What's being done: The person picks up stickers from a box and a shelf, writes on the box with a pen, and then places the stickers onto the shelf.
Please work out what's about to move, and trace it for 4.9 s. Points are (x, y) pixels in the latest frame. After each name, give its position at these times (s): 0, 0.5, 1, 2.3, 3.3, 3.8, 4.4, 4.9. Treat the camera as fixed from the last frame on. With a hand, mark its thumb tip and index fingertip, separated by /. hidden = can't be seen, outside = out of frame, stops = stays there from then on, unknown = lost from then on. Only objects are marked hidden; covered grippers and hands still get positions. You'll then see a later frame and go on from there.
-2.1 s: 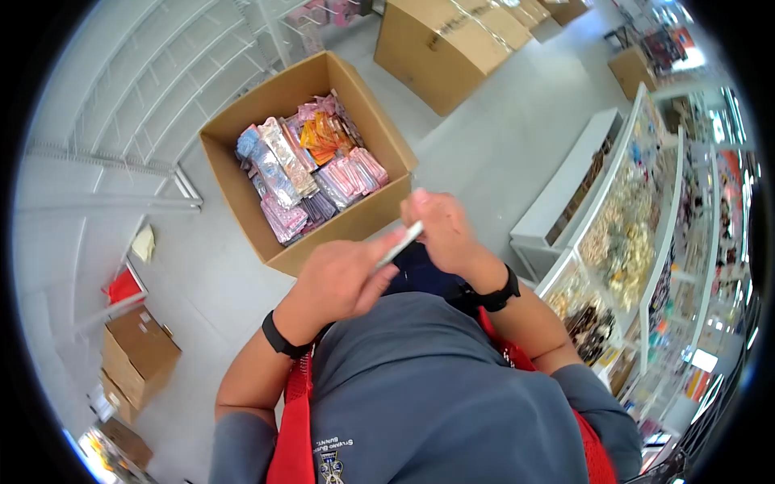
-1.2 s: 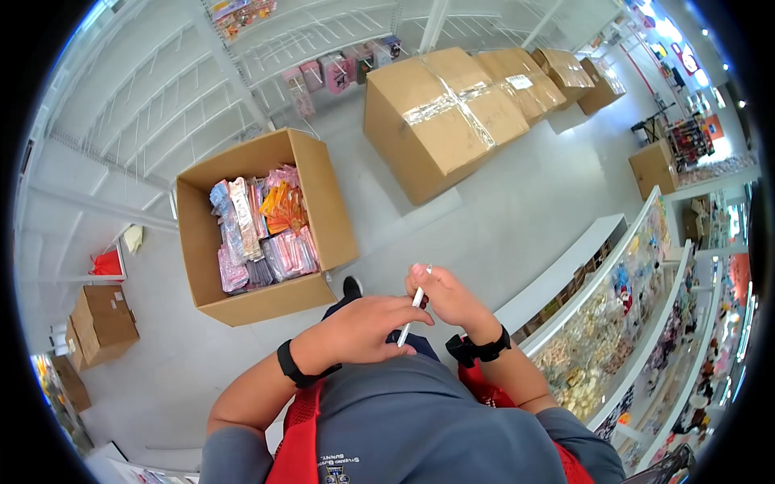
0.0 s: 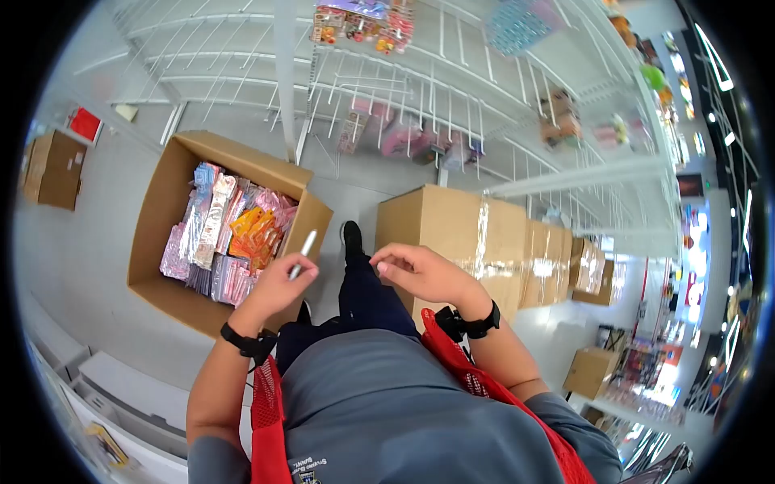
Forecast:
white pen: (303, 254) (307, 164) (305, 167) (307, 170) (329, 182) (316, 268) (400, 422) outside
cartoon sticker pack with green header: hidden hidden (339, 129) (354, 140) (341, 174) (336, 282) (406, 426) (269, 475)
left hand: (313, 272)/(312, 272) (314, 173)/(315, 168) (308, 178)/(310, 171) (309, 180)/(312, 175) (351, 212)/(331, 181) (353, 305)/(327, 259) (397, 436)/(401, 433) outside
right hand: (383, 269)/(377, 264) (367, 165)/(367, 168) (360, 134)/(360, 128) (358, 134)/(361, 133) (354, 174)/(360, 174) (379, 302)/(380, 297) (434, 432)/(422, 421) outside

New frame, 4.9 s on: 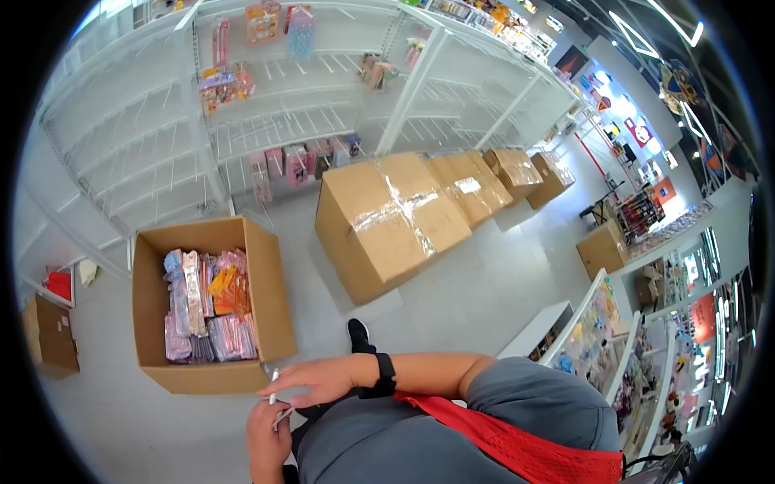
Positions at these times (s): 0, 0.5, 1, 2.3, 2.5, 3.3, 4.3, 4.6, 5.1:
white pen: (274, 394) (226, 346) (165, 316) (125, 398) (122, 397) (111, 389) (117, 372) (83, 360) hidden
cartoon sticker pack with green header: (285, 415) (216, 428) (141, 411) (92, 393) (92, 399) (77, 394) hidden hidden hidden
left hand: (287, 416)/(286, 408) (210, 431)/(209, 425) (118, 408)/(116, 399) (77, 388)/(80, 383) (78, 391)/(80, 385) (77, 402)/(63, 380) unknown
right hand: (293, 406)/(265, 394) (223, 347)/(212, 341) (166, 323)/(166, 323) (123, 395)/(125, 399) (120, 395)/(122, 397) (109, 389)/(111, 390) (114, 366)/(117, 371) (83, 365)/(84, 362) unknown

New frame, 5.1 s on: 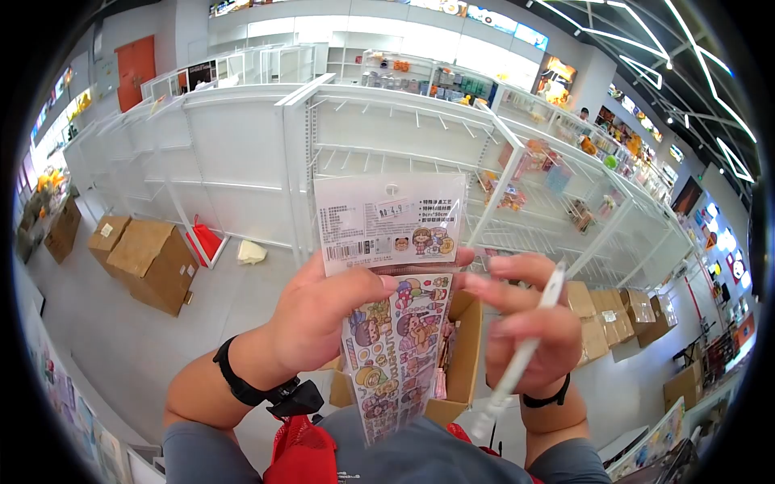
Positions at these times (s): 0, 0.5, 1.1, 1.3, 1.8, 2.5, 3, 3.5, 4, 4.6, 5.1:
white pen: (521, 353) (505, 370) (486, 392) (490, 394) (493, 391) (461, 285) (411, 341) (382, 393) (373, 397) stops
cartoon sticker pack with green header: (392, 296) (410, 300) (434, 309) (437, 312) (446, 311) (407, 257) (369, 355) (337, 397) stops
left hand: (395, 283)/(439, 235) (406, 292)/(443, 245) (435, 341)/(483, 290) (440, 344)/(486, 293) (441, 346)/(489, 294) (419, 290)/(406, 223) (366, 345)/(365, 346) (334, 392)/(333, 390) (338, 384)/(335, 381) stops
right hand: (482, 330)/(501, 312) (458, 396)/(458, 359) (464, 366)/(487, 380) (457, 371)/(491, 385) (459, 375)/(495, 382) (429, 287)/(434, 251) (390, 333)/(397, 328) (376, 384)/(377, 383) (366, 391)/(369, 389) stops

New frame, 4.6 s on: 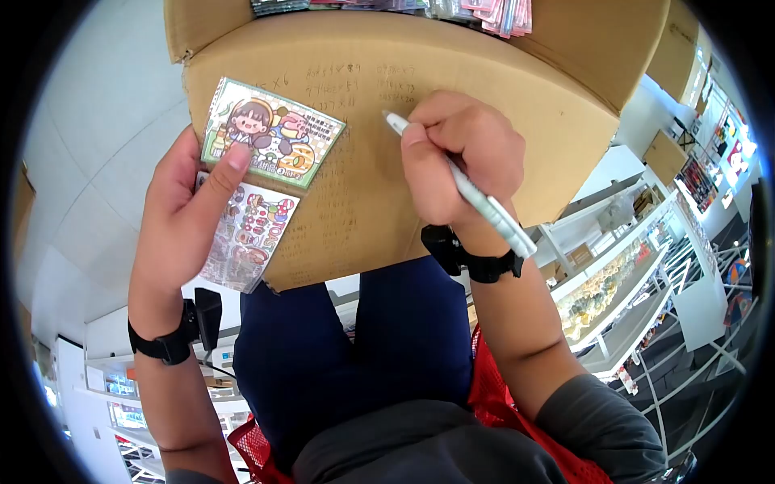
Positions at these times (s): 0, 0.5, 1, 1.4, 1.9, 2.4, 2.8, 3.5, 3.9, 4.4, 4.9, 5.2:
white pen: (460, 183) (458, 188) (467, 165) (457, 180) (461, 182) (461, 183) (463, 181) (471, 181) (476, 182) (478, 186) (510, 157) (649, 202)
cartoon sticker pack with green header: (259, 179) (259, 180) (261, 181) (262, 176) (264, 177) (262, 178) (262, 177) (263, 176) (262, 176) (262, 179) (260, 182) (247, 208)
left hand: (242, 144)/(249, 123) (241, 146)/(245, 129) (240, 149)/(241, 134) (241, 151)/(241, 134) (245, 150)/(242, 133) (243, 150)/(239, 132) (244, 150)/(241, 134) (245, 149)/(242, 133) (245, 149)/(241, 134) (242, 151)/(239, 133) (241, 150)/(239, 138) (222, 153)/(219, 151)
right hand: (416, 125)/(437, 138) (410, 146)/(430, 150) (422, 132)/(450, 117) (413, 141)/(449, 160) (420, 143)/(453, 159) (420, 142)/(449, 155) (424, 145)/(453, 155) (432, 148)/(463, 157) (435, 149)/(466, 158) (435, 153)/(466, 161) (487, 123)/(511, 122) (642, 185)/(636, 146)

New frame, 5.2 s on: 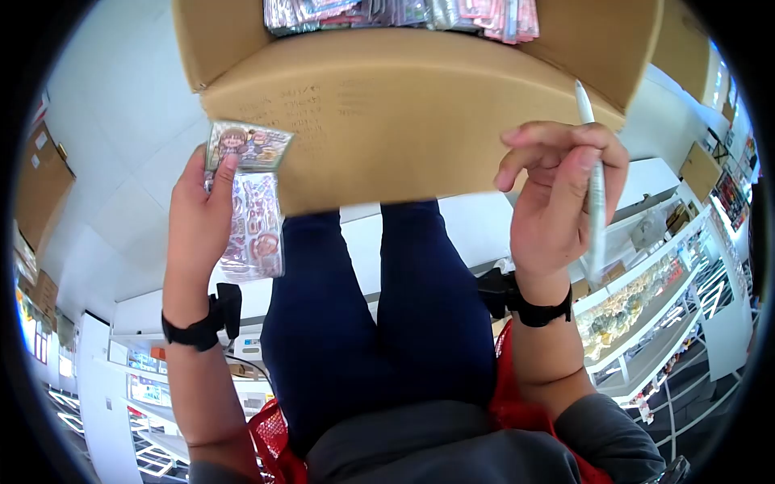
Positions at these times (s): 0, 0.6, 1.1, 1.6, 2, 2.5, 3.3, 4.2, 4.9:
cartoon sticker pack with green header: (251, 197) outside hidden hidden hidden hidden hidden hidden hidden
left hand: (231, 156)/(233, 154) outside unknown

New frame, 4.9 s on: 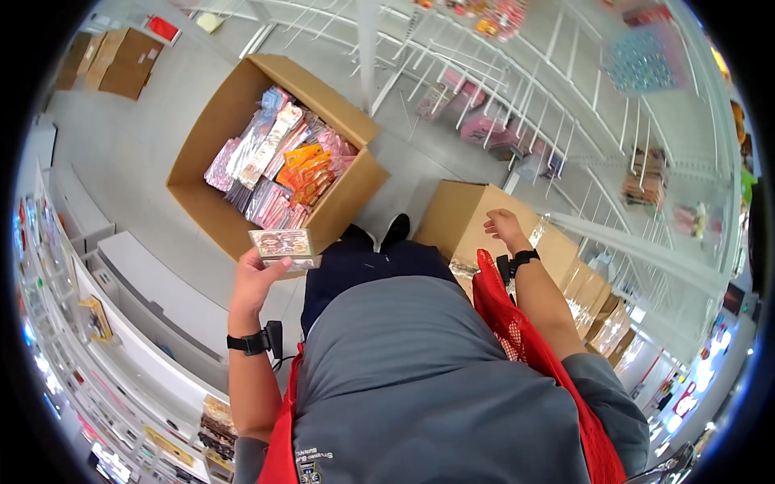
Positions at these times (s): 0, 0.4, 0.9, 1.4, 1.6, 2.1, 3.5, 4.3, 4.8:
cartoon sticker pack with green header: (283, 249) (302, 215) (373, 142) (380, 138) (381, 139) (382, 140) (318, 165) (199, 248) (142, 288)
cartoon sticker pack with green header: (436, 99) (436, 99) (436, 99) (436, 99) (436, 101) (436, 100) (401, 154) (269, 206) (220, 215)
left hand: (287, 261)/(285, 244) (300, 214)/(308, 208) (372, 147)/(370, 150) (374, 146)/(371, 141) (375, 147)/(372, 141) (376, 148)/(373, 140) (315, 176)/(309, 151) (190, 254)/(225, 212) (134, 269)/(153, 212)
right hand: (488, 213)/(486, 216) (445, 188)/(446, 192) (428, 121)/(432, 108) (443, 100)/(451, 86) (444, 96)/(452, 84) (445, 94)/(450, 89) (380, 131)/(372, 132) (193, 207)/(171, 203) (117, 228)/(82, 228)

